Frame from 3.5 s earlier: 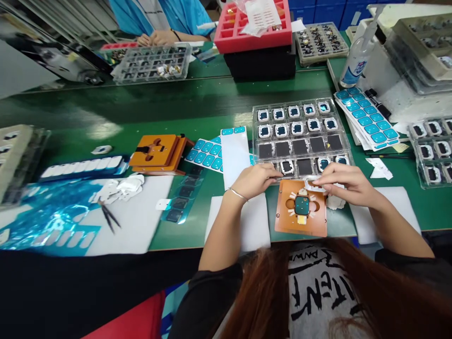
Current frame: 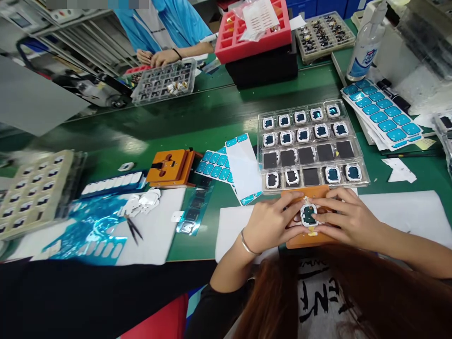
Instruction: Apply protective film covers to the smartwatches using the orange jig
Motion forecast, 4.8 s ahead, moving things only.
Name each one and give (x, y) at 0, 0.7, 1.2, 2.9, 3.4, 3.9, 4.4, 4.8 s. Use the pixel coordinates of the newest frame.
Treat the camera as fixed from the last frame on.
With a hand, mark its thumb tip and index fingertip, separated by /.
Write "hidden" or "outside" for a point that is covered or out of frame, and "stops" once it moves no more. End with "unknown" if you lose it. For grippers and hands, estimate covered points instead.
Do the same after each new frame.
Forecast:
white-framed smartwatch case: (309, 215) (322, 218) (328, 209) hidden hidden (313, 177) stops
teal protective film cover: hidden (323, 217) (328, 208) hidden hidden (313, 177) stops
white backing sheet with teal films: (244, 168) (244, 168) (244, 168) (233, 160) (232, 155) (238, 153) (244, 154) (283, 152)
teal protective film cover: (242, 138) (242, 138) (242, 138) hidden (236, 137) (260, 135) (291, 133) (323, 130)
small black tool: hidden hidden hidden hidden hidden (340, 166) (332, 161) (345, 155)
left hand: (312, 233)/(304, 201) (321, 246)/(321, 193) (306, 217)/(309, 206) (248, 163)/(243, 163) (252, 157)/(245, 162) (243, 168)/(232, 162) (244, 176)/(231, 166) (260, 177)/(260, 163)
right hand: (315, 224)/(315, 219) (331, 235)/(314, 198) (337, 218)/(320, 191) unknown

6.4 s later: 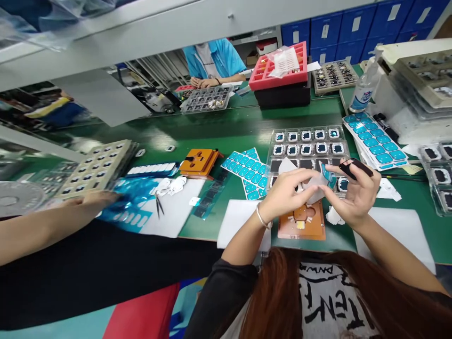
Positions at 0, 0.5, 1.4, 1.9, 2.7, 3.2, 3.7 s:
white-framed smartwatch case: (308, 184) (308, 184) (305, 180) (295, 182) (293, 177) (298, 182) (312, 182)
teal protective film cover: (308, 184) (308, 184) (301, 182) (294, 180) (293, 176) (300, 180) hidden
white backing sheet with teal films: (305, 181) (240, 172) (244, 166) stops
teal protective film cover: (328, 174) (335, 176) (348, 166) (341, 167) (337, 169) stops
small black tool: (355, 169) (362, 162) (365, 154) (355, 157) (350, 160) stops
left hand: (320, 186)/(323, 179) (241, 166)/(235, 160) (312, 185)/(308, 182) (287, 192)/(295, 169) (293, 193)/(291, 167) (308, 192)/(302, 172) (313, 188)/(314, 173)
right hand: (323, 185)/(352, 167) (335, 179)/(364, 154) (342, 169)/(366, 148) (335, 175)/(356, 152) (333, 173)/(349, 155) stops

